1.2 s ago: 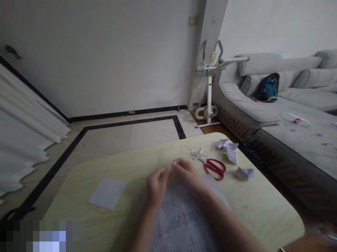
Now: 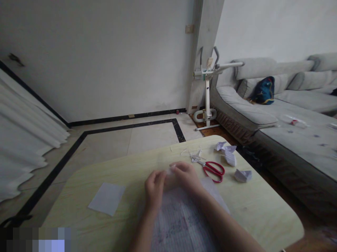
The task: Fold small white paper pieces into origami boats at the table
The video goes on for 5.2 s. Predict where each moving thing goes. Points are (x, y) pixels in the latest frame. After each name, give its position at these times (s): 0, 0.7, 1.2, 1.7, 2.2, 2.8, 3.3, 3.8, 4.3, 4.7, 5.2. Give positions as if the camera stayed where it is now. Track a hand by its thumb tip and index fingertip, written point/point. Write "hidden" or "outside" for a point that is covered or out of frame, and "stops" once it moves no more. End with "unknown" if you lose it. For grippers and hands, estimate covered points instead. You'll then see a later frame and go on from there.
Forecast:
left hand: (165, 171)/(166, 176) (166, 172)/(167, 171) (169, 173)/(170, 173) (169, 175)/(171, 173) (168, 175)/(169, 170) (167, 174)/(167, 168) (168, 174)/(170, 173) (167, 172)/(170, 173) (170, 173)/(171, 173) (169, 173)/(170, 176) (167, 171)/(169, 171)

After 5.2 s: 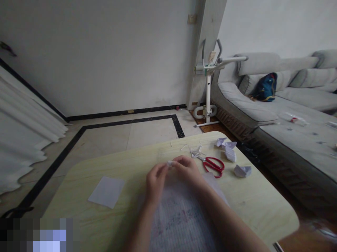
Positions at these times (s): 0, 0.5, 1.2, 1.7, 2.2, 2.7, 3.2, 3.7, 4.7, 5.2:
right hand: (172, 163)/(172, 164) (173, 162)/(172, 163) (173, 163)/(173, 163) (175, 161)/(174, 162) (172, 164)/(171, 161) (171, 165)/(168, 159) (172, 164)/(168, 158) (172, 169)/(166, 161) (174, 168)/(173, 170) (173, 169)/(171, 170)

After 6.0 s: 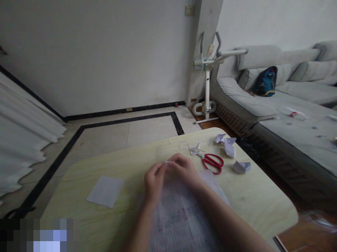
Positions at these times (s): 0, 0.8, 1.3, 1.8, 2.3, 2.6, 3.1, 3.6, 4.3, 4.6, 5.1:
left hand: (166, 164)/(168, 165) (168, 165)/(168, 166) (166, 165)/(167, 165) (162, 164)/(164, 161) (167, 167)/(170, 168) (167, 166)/(169, 171) (167, 165)/(168, 168) (167, 167)/(168, 171) (170, 168)/(170, 173) (167, 167)/(168, 173) (165, 167)/(165, 174)

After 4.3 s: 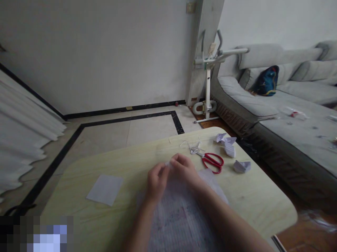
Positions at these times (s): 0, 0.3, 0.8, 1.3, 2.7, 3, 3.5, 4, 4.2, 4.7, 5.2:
small folded white paper: (168, 165) (166, 164) (164, 164) (164, 162) (164, 157) (166, 159) (167, 163) (167, 162) (168, 163) (165, 162) (170, 158)
left hand: (169, 167)/(170, 172) (167, 166)/(168, 172) (165, 166)/(165, 173) (165, 165)/(165, 171) (164, 159)/(165, 166) (167, 161)/(167, 169) (168, 165)/(167, 172) (168, 164)/(168, 171) (169, 166)/(167, 174) (163, 163)/(161, 173) (165, 161)/(165, 162)
right hand: (171, 161)/(174, 164) (170, 161)/(171, 164) (168, 164)/(168, 168) (168, 164)/(169, 167) (168, 159)/(170, 163) (169, 159)/(171, 163) (170, 161)/(172, 166) (170, 160)/(173, 167) (170, 160)/(173, 167) (171, 166)/(168, 159) (171, 159)/(172, 163)

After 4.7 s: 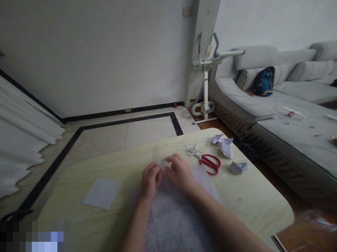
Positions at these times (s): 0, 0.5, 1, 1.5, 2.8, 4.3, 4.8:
small folded white paper: (162, 165) (167, 160) (165, 162) (164, 161) (166, 161) stops
left hand: (160, 165)/(158, 176) (162, 164)/(162, 164) (162, 163)/(162, 162) (162, 163)/(162, 157) (161, 162)/(162, 158) (161, 162)/(164, 163) (166, 163)/(165, 159)
right hand: (168, 168)/(165, 161) (168, 162)/(169, 165) (170, 164)/(169, 156) (165, 166)/(162, 158) (169, 165)/(165, 160) (166, 162)/(165, 162) (169, 163)/(166, 158)

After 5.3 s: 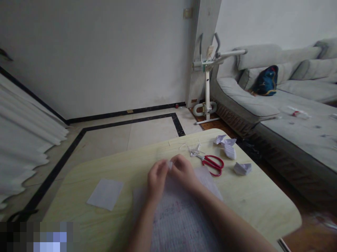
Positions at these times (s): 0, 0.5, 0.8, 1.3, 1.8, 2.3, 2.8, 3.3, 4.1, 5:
left hand: (167, 164)/(167, 161) (166, 164)/(164, 160) (167, 163)/(167, 161) (171, 167)/(172, 167) (170, 166)/(171, 166) (166, 165)/(167, 164) stops

